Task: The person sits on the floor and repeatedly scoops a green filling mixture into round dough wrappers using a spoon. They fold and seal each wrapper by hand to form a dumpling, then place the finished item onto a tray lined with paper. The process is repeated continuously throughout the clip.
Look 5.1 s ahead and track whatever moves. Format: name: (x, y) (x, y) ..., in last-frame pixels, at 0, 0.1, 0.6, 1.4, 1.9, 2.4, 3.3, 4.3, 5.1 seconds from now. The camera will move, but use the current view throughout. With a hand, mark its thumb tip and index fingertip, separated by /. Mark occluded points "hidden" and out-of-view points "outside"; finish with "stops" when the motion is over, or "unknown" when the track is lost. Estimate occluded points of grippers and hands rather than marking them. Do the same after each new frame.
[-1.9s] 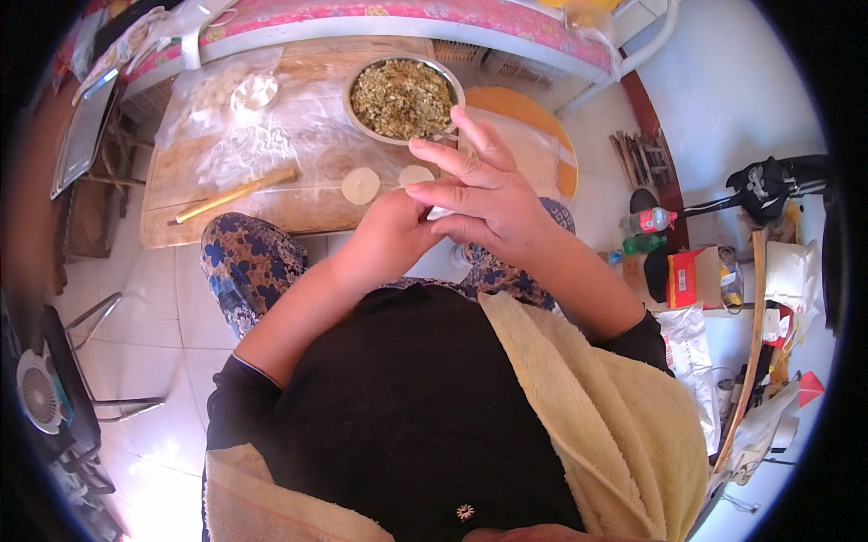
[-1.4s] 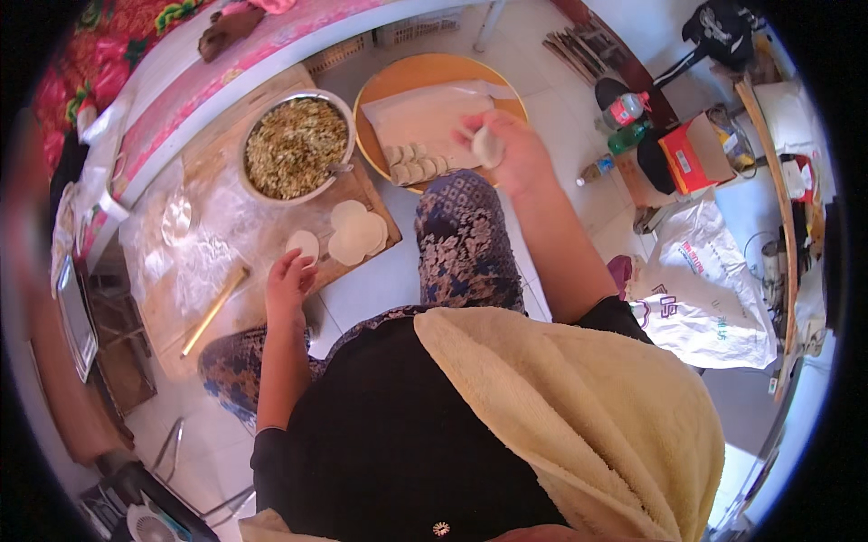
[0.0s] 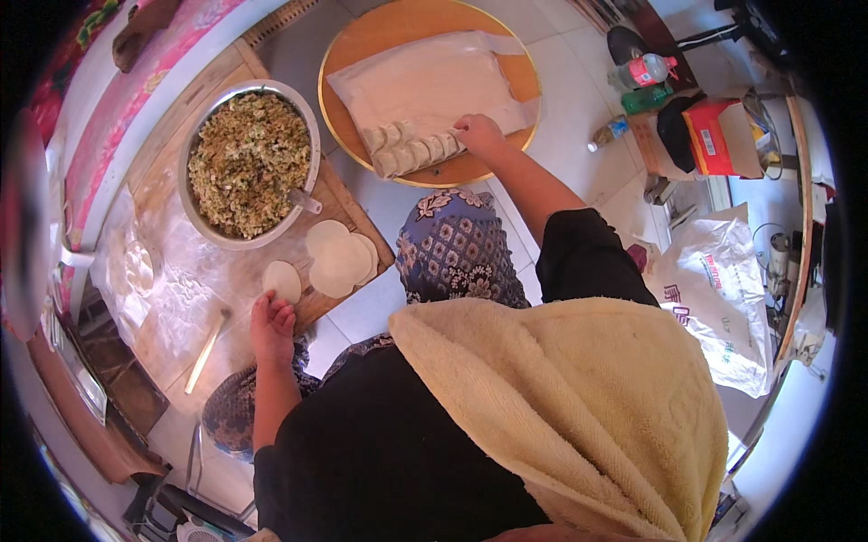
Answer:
white dumpling: (457, 140) (455, 140) (439, 157) stops
round dough wrapper: (281, 282) (281, 282) (281, 282) (283, 282) (231, 291) (229, 260) (236, 206) (217, 239) (224, 224)
flat metal filling spoon: (305, 201) (305, 201) (305, 201) (302, 174) (300, 160) (283, 163) (270, 173) (282, 169) (237, 216)
left hand: (261, 298)/(270, 293) (262, 300)/(272, 296) (269, 264)/(255, 270) (277, 268)/(273, 271) (216, 274)/(227, 243) (218, 246)/(227, 221) (217, 203)/(229, 178) (206, 232)/(211, 201) (199, 224)/(221, 183)
right hand: (459, 133)/(458, 128) (456, 132)/(455, 128) (400, 69)/(397, 64) (304, 140)/(298, 139) (313, 155)/(308, 151) (304, 151)/(299, 157) (287, 161)/(276, 162) (304, 161)/(297, 154) (284, 202)/(262, 203)

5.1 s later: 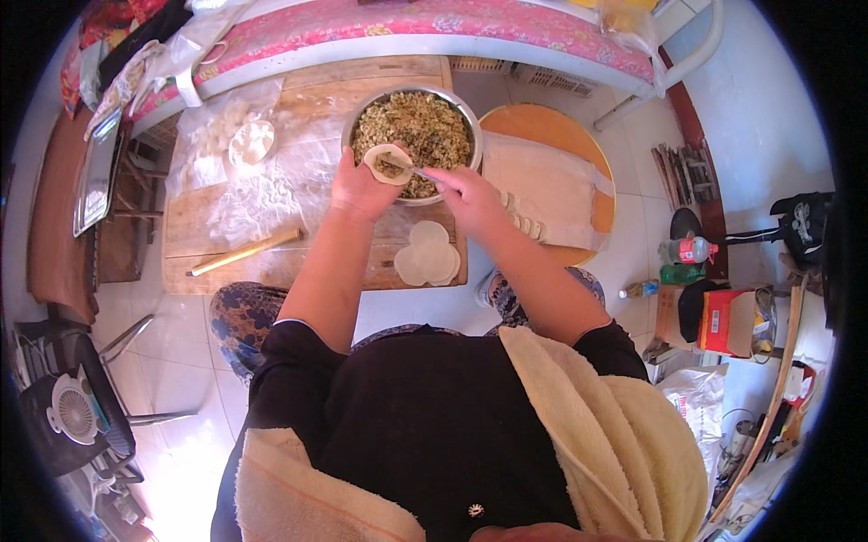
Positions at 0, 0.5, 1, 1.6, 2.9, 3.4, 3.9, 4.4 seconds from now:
round dough wrapper: (388, 164) (384, 162) (401, 159) (353, 173) (374, 335) (369, 311) (371, 323) (393, 333)
flat metal filling spoon: (407, 167) (401, 177) (407, 165) (456, 186) hidden hidden hidden hidden
left hand: (347, 151)/(388, 139) (337, 151)/(383, 136) (345, 147)/(401, 131) (294, 159)/(351, 141) (400, 348)/(387, 277) (397, 325)/(403, 286) (392, 326)/(409, 294) (403, 330)/(419, 308)
right hand: (442, 184)/(426, 173) (441, 205)/(424, 189) (441, 185)/(437, 191) (463, 180)/(466, 176) (395, 340)/(387, 318) (388, 324)/(378, 310) (386, 331)/(382, 325) (388, 328)/(378, 316)

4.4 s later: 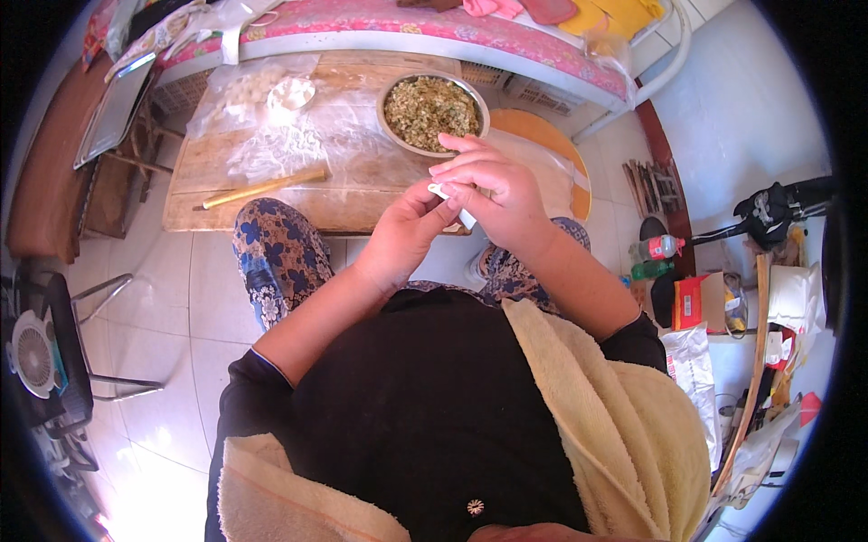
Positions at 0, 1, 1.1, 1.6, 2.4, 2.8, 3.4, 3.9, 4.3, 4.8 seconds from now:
round dough wrapper: (449, 202) (435, 169) (438, 173) (436, 193) (455, 196) (450, 194) (454, 201) (461, 213) stops
left hand: (458, 199)/(469, 187) (426, 176)/(429, 164) (427, 179)/(434, 168) (441, 212)/(432, 163) (461, 202)/(470, 173) (458, 195)/(466, 169) (470, 210)/(476, 178) (483, 224)/(488, 179) (482, 227)/(488, 176) (476, 231)/(487, 188)
right hand: (450, 189)/(441, 181) (457, 196)/(444, 173) (447, 200)/(439, 167) (453, 196)/(454, 180) (465, 185)/(457, 158) (467, 192)/(470, 168) (478, 203)/(482, 194) (471, 224)/(472, 209) (475, 222)/(477, 206) (477, 220)/(480, 209)

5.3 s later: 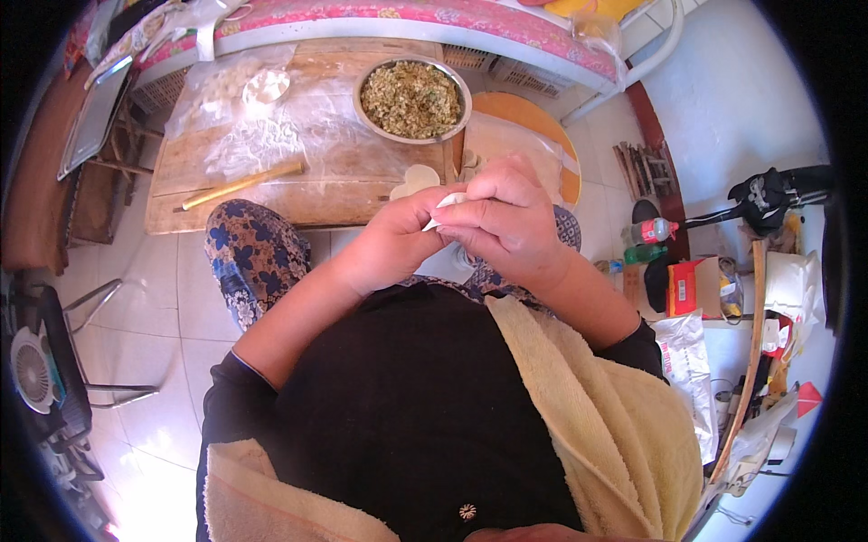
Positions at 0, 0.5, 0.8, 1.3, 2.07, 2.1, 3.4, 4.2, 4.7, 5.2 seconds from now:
round dough wrapper: (446, 207) (585, 177) (615, 172) (534, 193) (527, 197) stops
round dough wrapper: (422, 179) (422, 179) (422, 179) (422, 179) (422, 179) (422, 179) (398, 176) (345, 112) (359, 118) (367, 113)
flat metal filling spoon: (450, 131) (450, 131) (450, 131) (450, 131) (450, 131) (450, 131) (450, 131) (437, 129) (429, 119) (429, 110)
left hand: (465, 231)/(482, 199) (467, 230)/(476, 216) (414, 198)/(418, 190) (361, 215)/(362, 216) (362, 205)/(362, 209) (362, 202)/(361, 208) (382, 180)/(373, 174) (327, 111)/(339, 100) (336, 112)/(355, 107) (344, 110)/(361, 103)
right hand: (449, 223)/(448, 214) (457, 217)/(451, 202) (614, 158)/(600, 150) (524, 203)/(524, 193) (522, 201)/(521, 198) (524, 201)/(523, 199) (466, 102)/(463, 104) (438, 128)/(439, 132) (439, 125)/(434, 125) (442, 119)/(434, 120)

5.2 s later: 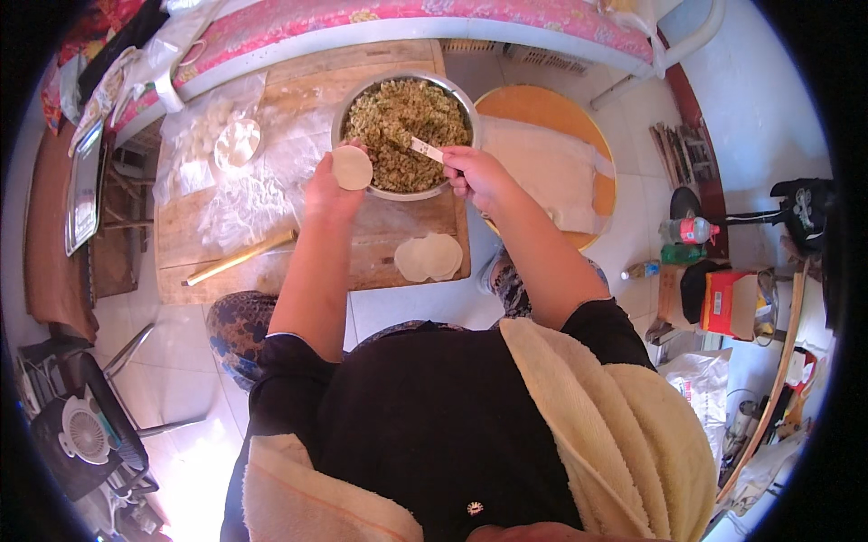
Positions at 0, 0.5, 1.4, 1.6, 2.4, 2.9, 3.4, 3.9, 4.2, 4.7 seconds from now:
round dough wrapper: (350, 167) (385, 146) (348, 160) (352, 160) (375, 153) (378, 154) (352, 157) (352, 259) (362, 333) (363, 373)
flat metal filling spoon: (426, 149) (397, 151) (427, 163) (428, 154) (393, 155) (406, 148) (442, 154) hidden hidden hidden
left hand: (328, 155)/(347, 142) (356, 138)/(381, 124) (324, 153)/(345, 135) (326, 153)/(348, 135) (335, 143)/(373, 125) (326, 142)/(377, 123) (299, 147)/(346, 127) (272, 205)/(360, 199) (321, 294)/(396, 267) (399, 356)/(364, 280)
right hand: (444, 155)/(436, 154) (433, 178)/(418, 161) (448, 166)/(438, 165) (455, 158)/(442, 157) (437, 185)/(417, 165) (445, 167)/(436, 168) (476, 165)/(468, 160) (401, 255)/(395, 243) (389, 317)/(396, 305) (388, 338)/(379, 324)

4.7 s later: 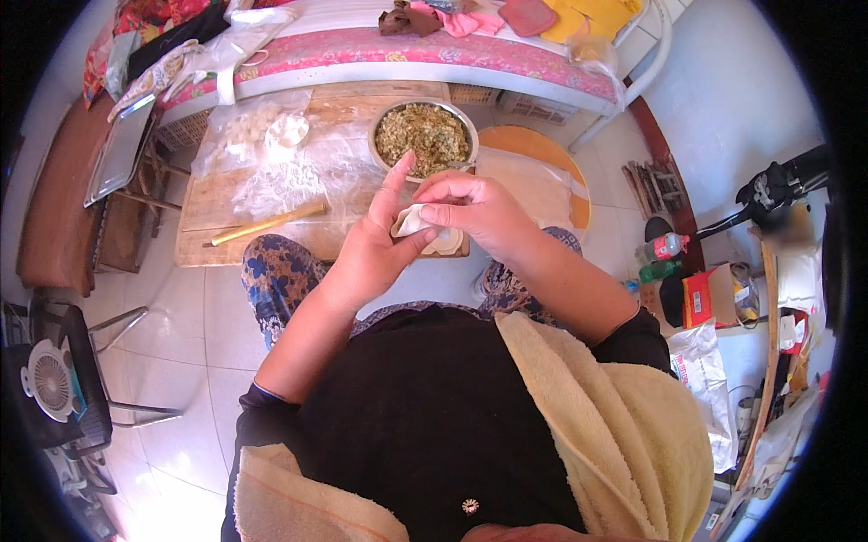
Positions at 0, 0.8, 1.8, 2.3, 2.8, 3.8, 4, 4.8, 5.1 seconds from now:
round dough wrapper: (412, 220) (412, 211) (427, 225) (405, 198) (413, 195) (425, 216) (421, 215) (423, 218) (425, 223)
left hand: (434, 227)/(417, 166) (425, 225)/(423, 199) (431, 222)/(439, 206) (411, 204)/(408, 187) (408, 207)/(412, 194) (429, 223)/(438, 195) (426, 222)/(435, 198) (430, 224)/(433, 197) (438, 228)/(441, 201)
right hand: (427, 212)/(421, 205) (419, 211)/(419, 203) (415, 208)/(407, 204) (454, 193)/(444, 179) (416, 215)/(412, 187) (427, 204)/(417, 189) (432, 209)/(415, 187) (444, 218)/(448, 210) (446, 226)/(450, 215)

